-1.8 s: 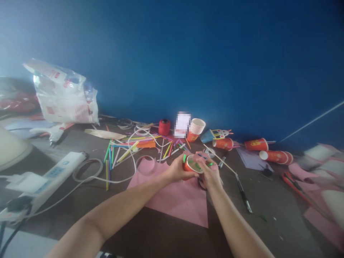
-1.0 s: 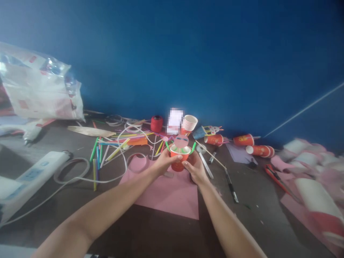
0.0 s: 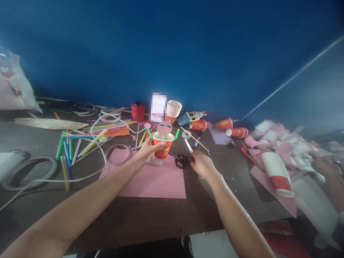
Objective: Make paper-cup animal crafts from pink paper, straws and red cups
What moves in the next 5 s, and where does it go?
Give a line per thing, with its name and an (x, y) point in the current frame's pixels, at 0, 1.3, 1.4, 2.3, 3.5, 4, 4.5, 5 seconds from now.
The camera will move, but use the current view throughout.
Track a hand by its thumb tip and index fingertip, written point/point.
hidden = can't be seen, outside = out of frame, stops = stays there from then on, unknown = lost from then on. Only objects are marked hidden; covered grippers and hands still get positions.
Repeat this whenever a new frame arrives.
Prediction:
red paper-cup animal with pink face and green straw arms: (162, 145) (161, 146) (161, 146) (161, 146) (172, 137) stops
small pink paper cutout: hidden (179, 134) (180, 134) (180, 132) (176, 132) (167, 136) (169, 143) (171, 145)
left hand: (165, 143)/(165, 132) (167, 146)/(166, 138) (167, 146)/(167, 138) (167, 147)/(167, 139) (156, 134)/(147, 124) (169, 142)/(168, 135) (172, 148)/(173, 147) (171, 148)/(172, 145)
right hand: (192, 160)/(190, 160) (179, 133)/(180, 130) (178, 134)/(178, 130) (181, 134)/(178, 133) (177, 134)/(175, 134) (172, 140)/(166, 138) (175, 147)/(168, 145) (175, 150)/(172, 147)

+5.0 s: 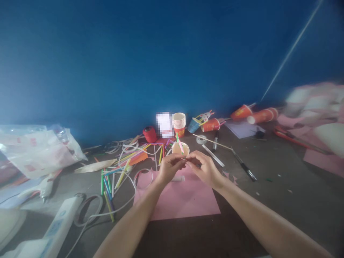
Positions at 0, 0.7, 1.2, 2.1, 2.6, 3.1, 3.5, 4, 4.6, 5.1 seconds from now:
small pink paper cutout: (184, 158) (183, 158) (181, 156) (176, 154) (176, 154) (180, 157) (186, 163) (185, 164) (186, 170) (185, 169)
white glue stick: (178, 178) (178, 178) (178, 178) (186, 164) (183, 177) (202, 153) (198, 156) (196, 158) (195, 160) (196, 161)
left hand: (186, 161)/(186, 158) (185, 160)/(186, 158) (182, 157)/(179, 157) (177, 154)/(176, 154) (178, 154)/(176, 155) (182, 157)/(181, 159) (187, 162)/(187, 168) (187, 164)/(185, 170) (188, 171)/(185, 173) (188, 171)/(185, 169)
right hand: (189, 163)/(186, 160) (189, 165)/(184, 159) (187, 164)/(184, 156) (189, 169)/(188, 167) (179, 180)/(174, 173) (199, 153)/(198, 154) (197, 154)/(197, 157) (195, 157)/(194, 159) (193, 160)/(191, 161) (194, 161)/(192, 162)

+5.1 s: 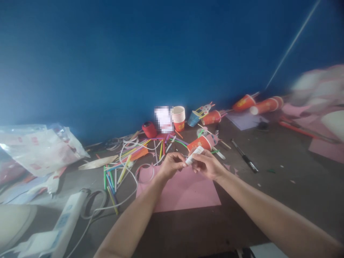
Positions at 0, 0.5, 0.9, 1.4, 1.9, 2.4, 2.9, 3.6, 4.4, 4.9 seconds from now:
red paper-cup animal with pink face and green straw arms: (199, 144) (199, 144) (199, 144) (199, 144) (199, 144) (199, 144) (185, 148) (163, 158) (165, 160) (165, 162)
small pink paper cutout: (185, 163) (182, 160) (174, 150) (176, 150) (180, 152) (175, 149) (174, 149) (181, 156) (187, 156) hidden
white glue stick: (195, 155) (194, 155) (185, 158) (182, 165) (183, 166) (180, 175) stops
left hand: (187, 165)/(185, 163) (184, 161)/(181, 162) (171, 148)/(172, 151) (176, 149)/(175, 154) (181, 152)/(179, 157) (175, 148)/(173, 151) (175, 149)/(174, 151) (184, 160)/(182, 158) (186, 160)/(186, 156) (186, 158)/(186, 156)
right hand: (193, 155)/(191, 156) (193, 154)/(191, 156) (186, 162)/(183, 159) (183, 168)/(179, 163) (183, 170)/(177, 163) (188, 167)/(185, 161) (202, 145)/(203, 147) (184, 162)/(179, 161) (189, 156)/(187, 154) (189, 157)/(186, 156)

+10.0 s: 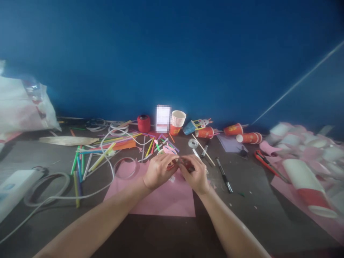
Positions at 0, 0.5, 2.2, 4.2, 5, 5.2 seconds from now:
red paper-cup animal with pink face and green straw arms: (170, 159) (170, 161) (172, 161) hidden (228, 133) (228, 133)
left hand: (177, 164)/(178, 160) (178, 165)/(178, 159) (176, 171)/(175, 155) (174, 168)/(176, 153) (175, 167)/(176, 152) (167, 157)/(163, 145)
right hand: (181, 166)/(181, 159) (240, 177)/(276, 152) (169, 170)/(178, 155) unknown

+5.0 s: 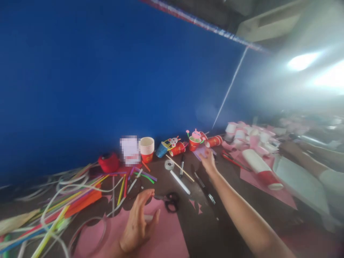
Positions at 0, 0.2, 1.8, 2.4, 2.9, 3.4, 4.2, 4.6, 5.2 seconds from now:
white glue stick: (149, 218) (149, 218) hidden outside (187, 202) (153, 182) stops
green bendy straw: (146, 177) (146, 177) (146, 177) (146, 177) (146, 177) (146, 177) (151, 194) (207, 176) (137, 206)
left hand: (154, 208)/(151, 192) (142, 202)/(133, 189) outside outside outside outside outside outside (132, 212)/(138, 209)
right hand: (201, 150)/(206, 146) (237, 147)/(251, 136) unknown

